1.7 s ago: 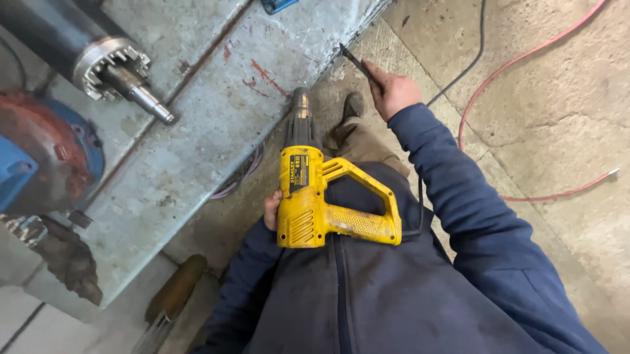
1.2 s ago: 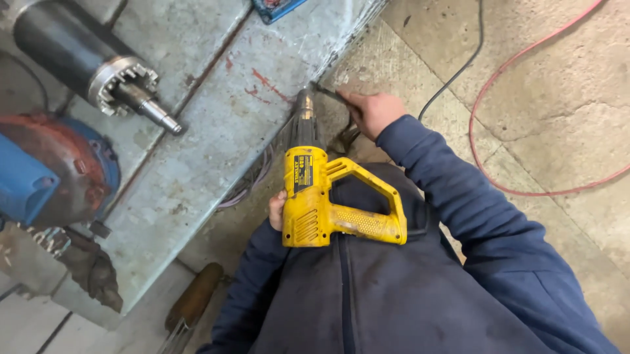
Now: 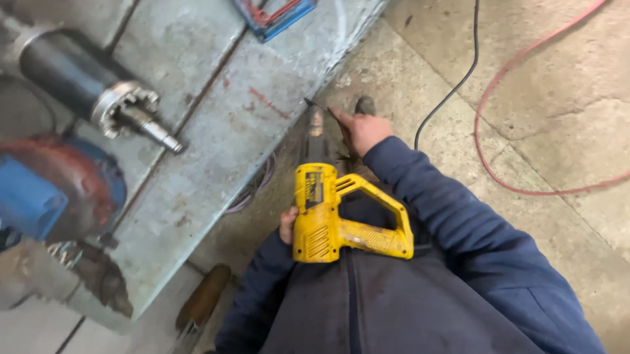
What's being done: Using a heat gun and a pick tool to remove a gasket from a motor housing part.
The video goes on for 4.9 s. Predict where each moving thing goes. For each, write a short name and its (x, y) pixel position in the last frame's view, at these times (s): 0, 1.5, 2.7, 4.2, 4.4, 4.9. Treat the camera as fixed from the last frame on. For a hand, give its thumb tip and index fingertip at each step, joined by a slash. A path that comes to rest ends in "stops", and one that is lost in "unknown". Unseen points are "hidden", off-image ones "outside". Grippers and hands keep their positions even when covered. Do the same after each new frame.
yellow heat gun: (320, 203) (308, 219) (311, 217) (315, 195) stops
thin scraping blade with dark handle: (328, 112) (344, 92) (318, 130) outside outside outside
left hand: (295, 208)/(320, 198) (284, 224)/(305, 217) (289, 222)/(310, 209) (292, 203)/(317, 184) (290, 204)/(311, 185) (289, 203)/(311, 184)
right hand: (347, 131)/(333, 106) (357, 108)/(346, 83) (318, 131)/(316, 123) outside outside outside

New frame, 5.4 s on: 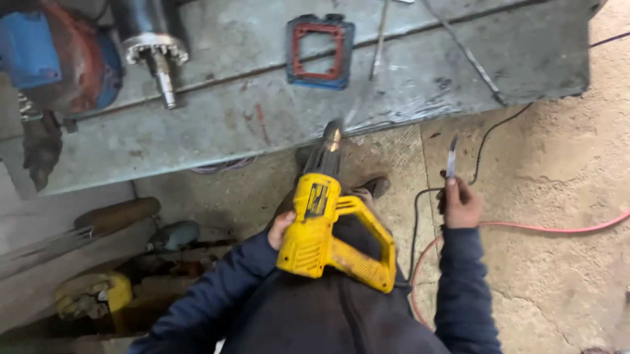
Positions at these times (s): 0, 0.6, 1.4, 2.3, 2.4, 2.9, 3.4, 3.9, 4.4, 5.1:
yellow heat gun: (317, 214) (278, 201) (261, 169) (261, 180) (264, 186) (280, 206) (285, 206) (278, 208) (271, 210) (269, 208)
thin scraping blade with dark handle: (450, 169) (381, 159) (351, 76) (353, 125) (360, 139) (346, 141) (343, 148) (354, 144) stops
left hand: (294, 215)/(320, 209) (252, 205)/(282, 206) (235, 164)/(273, 159) (234, 170)/(270, 181) (236, 178)/(267, 188) (257, 202)/(283, 206) (264, 196)/(288, 198) (255, 200)/(279, 199) (251, 207)/(269, 208) (245, 202)/(268, 205)
right hand: (451, 180)/(444, 175) (381, 176)/(388, 157) (355, 101)/(358, 76) (352, 139)/(356, 117) (358, 157)/(364, 139) (343, 162)/(350, 137) (338, 171)/(349, 144) (346, 175)/(357, 145) (346, 167)/(355, 144) (345, 169)/(353, 144)

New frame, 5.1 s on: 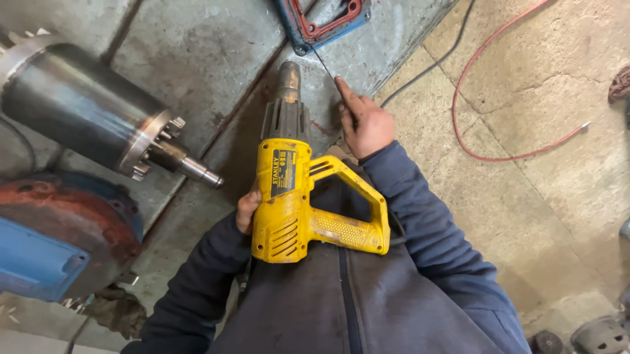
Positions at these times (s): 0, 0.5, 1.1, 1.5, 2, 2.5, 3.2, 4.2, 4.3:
yellow heat gun: (287, 187) (284, 188) (283, 186) (281, 186) (275, 184) (275, 183) (277, 170) (336, 183) (335, 184)
thin scraping blade with dark handle: (332, 77) (336, 81) (347, 79) (361, 73) (378, 63) (371, 74) (405, 48) outside (354, 21)
left hand: (262, 196)/(284, 184) (260, 193)/(280, 180) (258, 191)/(280, 180) (249, 192)/(275, 181) (240, 189)/(272, 180) (244, 191)/(275, 178) (244, 171)/(279, 166) (312, 200)/(334, 166) (312, 201)/(338, 164)
right hand: (342, 110)/(337, 77) (348, 109)/(341, 78) (356, 110)/(351, 78) (367, 100)/(366, 70) (382, 90)/(386, 61) (374, 102)/(376, 70) (405, 83)/(410, 48) (391, 1)/outside (369, 26)/(368, 2)

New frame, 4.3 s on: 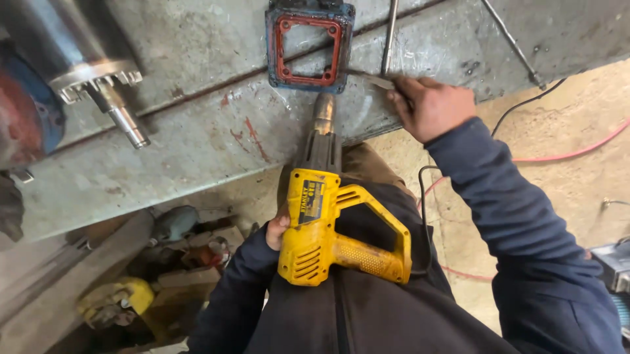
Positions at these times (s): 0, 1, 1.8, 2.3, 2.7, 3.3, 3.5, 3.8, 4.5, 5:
yellow heat gun: (314, 213) (314, 204) (302, 186) (298, 184) (288, 182) (280, 184) (280, 183) (271, 181) (278, 183) (283, 175)
thin scraping blade with dark handle: (382, 84) (386, 71) (402, 76) (387, 97) (383, 93) (377, 87) (357, 82) (358, 95) (381, 93) (399, 81)
square blue housing with red gasket: (309, 46) (309, 46) (309, 46) (309, 46) (309, 46) (309, 46) (309, 46) (370, 81) (384, 74) (391, 72)
left hand: (288, 220)/(323, 196) (289, 208)/(318, 179) (277, 184)/(311, 187) (268, 178)/(299, 187) (261, 176)/(292, 182) (251, 177)/(289, 182) (250, 181)/(290, 181) (245, 180)/(280, 180) (255, 179)/(291, 176) (256, 171)/(284, 175)
right hand: (392, 92)/(397, 74) (394, 86)/(406, 65) (404, 87)/(413, 99) (388, 102)/(396, 108) (405, 103)/(410, 109) (377, 97)/(385, 99) (359, 105)/(366, 104) (358, 116)/(362, 109) (376, 110)/(381, 110) (411, 100)/(411, 90)

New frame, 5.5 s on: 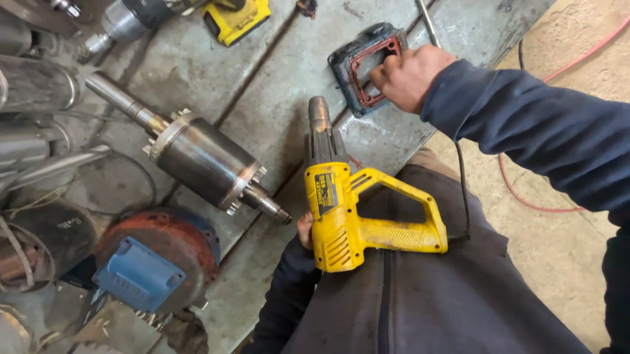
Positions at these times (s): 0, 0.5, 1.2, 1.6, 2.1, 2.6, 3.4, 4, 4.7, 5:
yellow heat gun: (336, 205) (331, 200) (348, 202) (349, 209) (354, 203) (346, 200) (352, 202) (358, 208) (361, 221) (345, 209)
thin scraping blade with dark handle: (370, 83) (385, 91) (405, 102) (371, 108) (342, 83) hidden hidden (377, 97) (357, 117) (379, 75)
square blue housing with red gasket: (370, 69) (365, 65) (358, 77) (350, 77) (326, 96) (329, 89) (326, 69) stops
left hand: (311, 212)/(339, 202) (303, 215)/(328, 203) (317, 206)/(346, 199) (321, 217)/(345, 211) (326, 204)/(354, 196) (318, 203)/(349, 193) (323, 202)/(352, 196) (334, 226)/(357, 210) (340, 238)/(358, 217) (324, 227)/(349, 207)
right hand: (393, 82)/(385, 69) (375, 96)/(378, 91) (415, 106)/(425, 100) (392, 112)/(383, 98) (343, 95)/(358, 86) (358, 95)/(341, 80) (407, 104)/(376, 91) (390, 111)/(377, 92) (378, 129)/(357, 112) (391, 85)/(378, 65)

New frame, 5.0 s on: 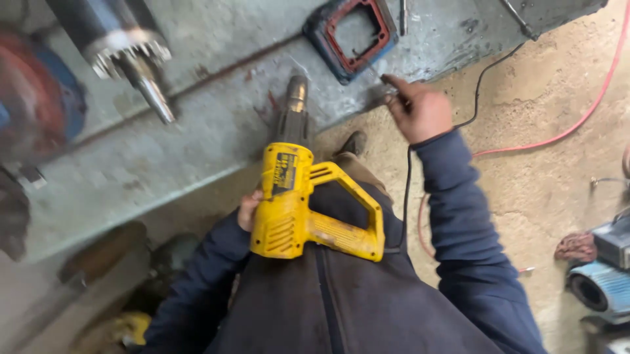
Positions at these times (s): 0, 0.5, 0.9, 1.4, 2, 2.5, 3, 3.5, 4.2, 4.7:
yellow heat gun: (287, 188) (250, 183) (255, 172) (259, 174) (257, 167) (266, 174) (275, 183) (278, 176) stops
thin scraping blade with dark handle: (383, 81) (396, 105) (416, 98) (431, 76) (409, 98) (392, 115) (361, 123) (374, 120) (357, 113) (357, 118)
square blue housing with red gasket: (352, 34) (381, 45) (392, 48) (403, 58) (395, 47) (379, 61) stops
left hand: (259, 195)/(292, 187) (220, 181)/(268, 168) (230, 178)/(254, 174) (219, 174)/(246, 166) (232, 161)/(264, 161) (238, 172)/(269, 175) (256, 177)/(278, 160) (259, 170)/(283, 160) stops
right hand: (388, 95)/(387, 71) (397, 121)/(409, 114) (410, 105)/(416, 103) (436, 94)/(446, 95) (392, 63)/(398, 66) (396, 132)/(400, 122) (361, 140)/(363, 126) (382, 134)/(381, 127) (368, 121)/(370, 119) (366, 127)/(367, 125)

